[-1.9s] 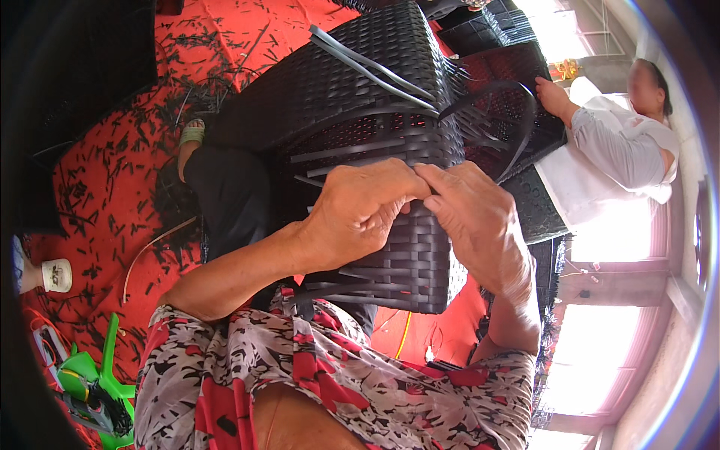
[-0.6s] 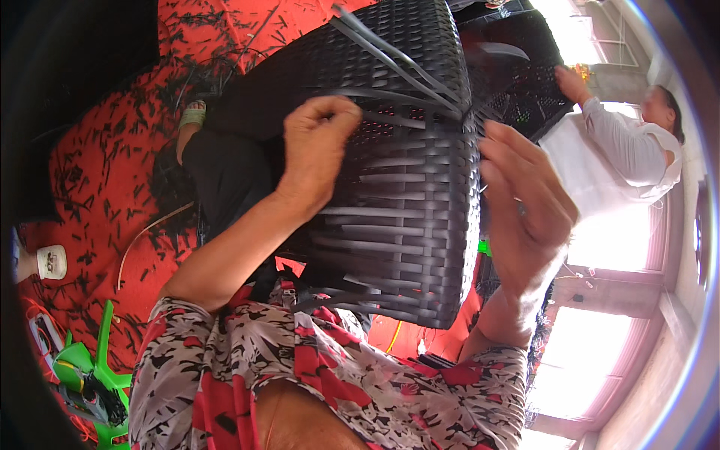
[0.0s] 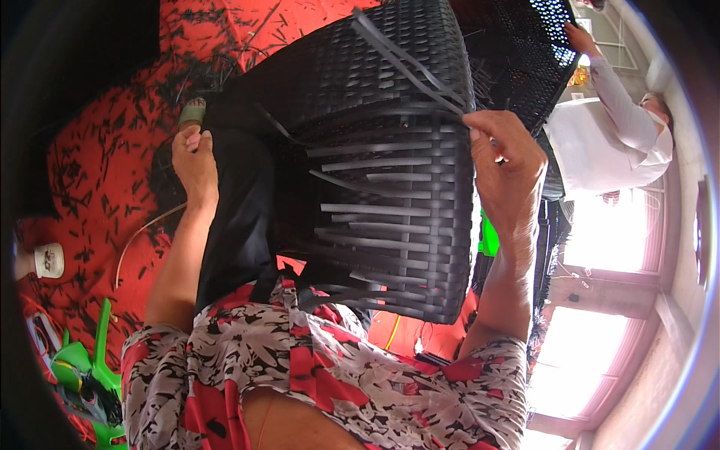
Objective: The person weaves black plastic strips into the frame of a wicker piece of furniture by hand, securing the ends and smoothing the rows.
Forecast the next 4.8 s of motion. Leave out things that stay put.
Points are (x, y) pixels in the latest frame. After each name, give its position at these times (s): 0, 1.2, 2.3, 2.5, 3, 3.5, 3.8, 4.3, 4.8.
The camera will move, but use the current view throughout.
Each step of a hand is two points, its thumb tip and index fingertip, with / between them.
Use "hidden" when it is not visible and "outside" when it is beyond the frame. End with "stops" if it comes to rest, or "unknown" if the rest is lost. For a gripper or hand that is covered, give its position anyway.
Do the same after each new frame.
black wicker furniture piece: (371, 163) (385, 157) (387, 142) (387, 142) (387, 142) (387, 142) (387, 142) (393, 157) (404, 164)
long black plastic strip: (276, 124) (434, 112) (474, 156) (577, 164) (553, 194) (561, 189) (574, 195) (558, 140) (614, 141)
left hand: (201, 130)/(197, 128) (410, 116)/(404, 109) (307, 183)/(306, 203) (379, 191)/(363, 197) (414, 203)/(400, 206) (440, 266)/(439, 262) (441, 242)/(435, 243) (429, 132)/(430, 115) (432, 125)/(438, 113)
right hand: (481, 133)/(472, 121) (468, 130)/(462, 123) (564, 165)/(573, 153) (478, 292)/(504, 275) (521, 228)/(521, 225) (472, 265)/(485, 260) (457, 255)/(464, 233) (509, 164)/(504, 152) (502, 144)/(500, 143)

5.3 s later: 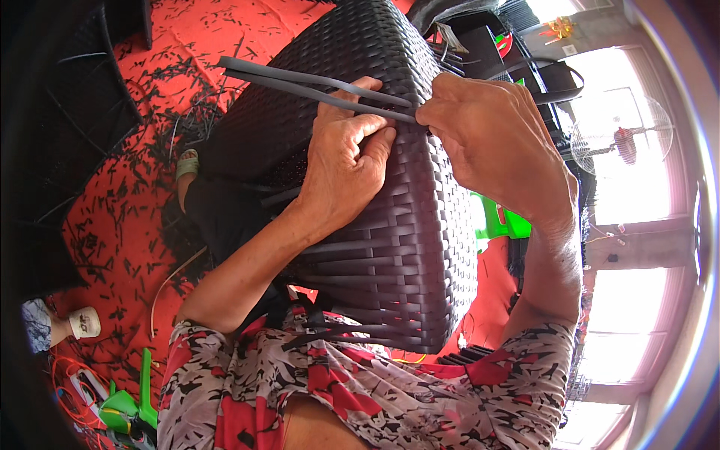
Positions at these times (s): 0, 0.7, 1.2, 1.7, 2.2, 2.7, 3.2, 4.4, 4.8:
black wicker furniture piece: (377, 186) (339, 197) (353, 188) (356, 188) (362, 189) (360, 192) (322, 163) (331, 142) (327, 157)
long black plastic strip: (576, 77) (566, 68) (564, 65) (554, 60) (556, 49) (546, 24) hidden (438, 29) (244, 183)
left hand: (389, 136)/(388, 126) (287, 152)/(298, 155) (368, 146)/(377, 130) (356, 135)/(369, 123) (350, 144)/(366, 122) (355, 139)/(381, 130) (348, 140)/(373, 117) (307, 147)/(298, 152) (179, 248)/(175, 250)
right hand: (448, 136)/(444, 127) (374, 172)/(366, 149) (445, 137)/(436, 128) (432, 123)/(423, 116) (415, 137)/(410, 131) (414, 140)/(397, 134) (401, 132)/(362, 112) (352, 120)/(346, 121) (346, 135)/(343, 138)

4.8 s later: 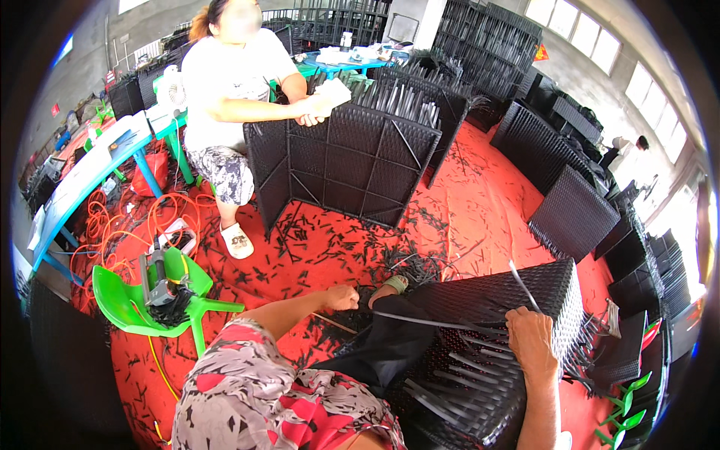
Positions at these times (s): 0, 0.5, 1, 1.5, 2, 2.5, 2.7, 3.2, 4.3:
black wicker furniture piece: (489, 343) (491, 358) (491, 358) (491, 358) (491, 358) (491, 358) (491, 358) (494, 346) (497, 358)
long black plastic strip: (428, 322) (447, 328) (511, 306) hidden hidden hidden hidden hidden hidden
short black plastic strip: (524, 293) (524, 293) (524, 293) (535, 305) (524, 295) (518, 283) (515, 278) hidden hidden
short black plastic strip: (524, 287) (524, 287) (529, 299) (536, 285) (580, 269) (528, 285) (538, 272) (526, 276) (537, 295)
left hand: (357, 307)/(352, 304) (439, 294)/(442, 292) (512, 275)/(507, 288) (538, 280)/(539, 281) (524, 309)/(526, 310) (526, 281)/(526, 287) (516, 281)/(517, 283) (455, 245)/(454, 229) (514, 334)/(520, 330)
right hand: (516, 323)/(514, 324) (590, 337)/(589, 335) (561, 314)/(560, 309) (548, 297)/(549, 292) (577, 289)/(572, 292) (544, 305)/(542, 304) (537, 304)/(537, 297) (519, 299)/(519, 293) (569, 307)/(567, 294)

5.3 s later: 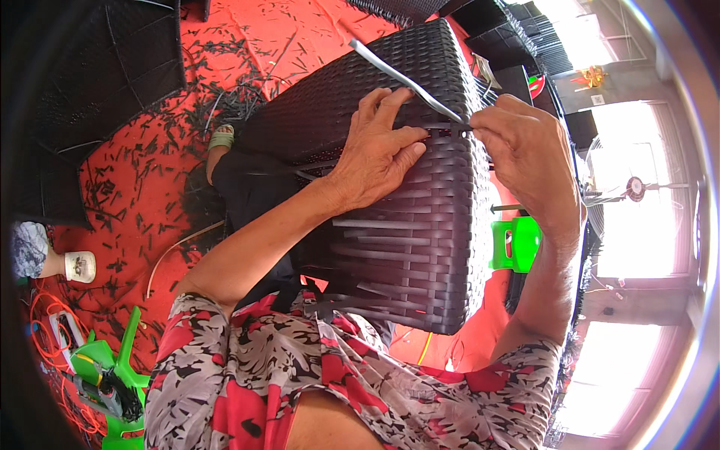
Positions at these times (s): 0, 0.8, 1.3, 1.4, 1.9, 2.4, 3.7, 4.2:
black wicker furniture piece: (388, 180) (385, 184) (376, 175) (376, 175) (382, 181) (372, 190) stops
long black plastic strip: (287, 171) (378, 87) (345, 161) (330, 156) (389, 102) (248, 177) hidden hidden
short black plastic strip: (405, 81) (405, 81) (405, 81) (405, 81) (397, 76) (388, 71) (403, 91) (403, 91)
left hand: (419, 148)/(424, 133) (435, 136)/(438, 134) (294, 160)/(295, 159) (287, 144)/(289, 143) (399, 134)/(400, 125) (338, 108)/(332, 117) (389, 215)/(376, 212) (385, 220)/(386, 212)
right hand: (486, 127)/(483, 126) (468, 139)/(456, 132) (504, 120)/(497, 107) (480, 120)/(472, 112) (433, 116)/(416, 107) (428, 97)/(423, 88) (442, 234)/(428, 206) (409, 234)/(404, 196)

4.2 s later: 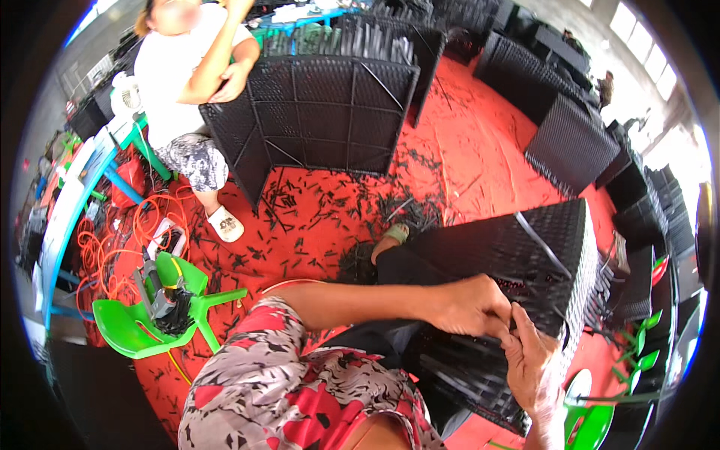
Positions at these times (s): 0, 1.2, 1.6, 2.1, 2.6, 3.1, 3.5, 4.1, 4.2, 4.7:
black wicker furniture piece: (501, 298) (521, 294) (532, 305) (531, 312) (517, 276) (520, 270) (526, 299) (525, 305) (524, 306) (508, 309)
left hand: (505, 327)/(507, 324) (460, 243)/(468, 211) (409, 344)/(425, 322) (419, 297)/(427, 263) (381, 109)/(366, 81) (431, 277)/(429, 262) (428, 328)/(437, 313) (428, 326)/(439, 310) (435, 316)/(446, 292) (445, 142)/(426, 119)
right hand: (515, 340)/(524, 311) (528, 347)/(525, 336) (529, 345)/(527, 333) (532, 348)/(529, 336) (531, 358)/(529, 346) (528, 358)/(528, 343) (531, 349)/(529, 336) (531, 349)/(531, 334) (532, 348)/(532, 334) (529, 353)/(528, 341)

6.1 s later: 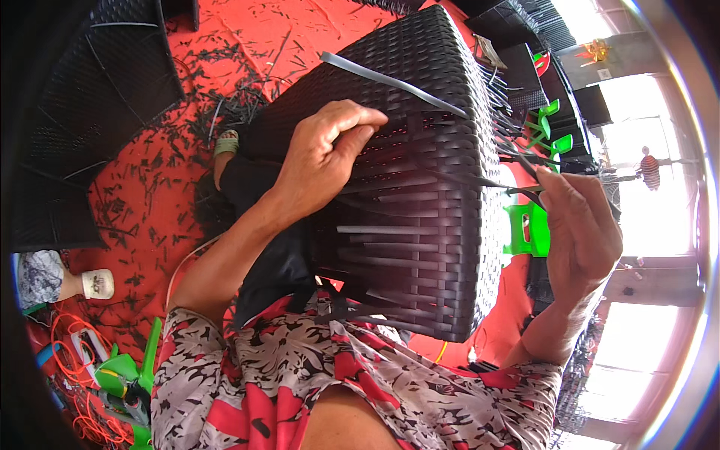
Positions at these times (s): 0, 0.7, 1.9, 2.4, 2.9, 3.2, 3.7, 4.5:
black wicker furniture piece: (394, 174) (397, 181) (396, 188) (395, 189) (392, 186) (392, 186) (391, 190) (396, 201)
long black plastic strip: (489, 183) (487, 167) (429, 172) (428, 173) (424, 163) (425, 147) (388, 192) hidden
short black plastic strip: (394, 83) (394, 83) (394, 83) (399, 117) (388, 76) (380, 51) (355, 62) hidden
left hand: (367, 130)/(380, 123) (419, 144)/(437, 132) (426, 136)/(435, 122) (416, 135)/(428, 117) (417, 139)/(409, 146) (418, 138)/(412, 139) (418, 134)/(417, 119) (388, 125)/(388, 117)
right hand: (544, 192)/(545, 166) (530, 124)/(521, 103) (473, 136)/(461, 129) (458, 141)/(440, 133) (450, 137)/(415, 117) (452, 127)/(410, 100) (442, 128)/(377, 93) (439, 119)/(386, 72)

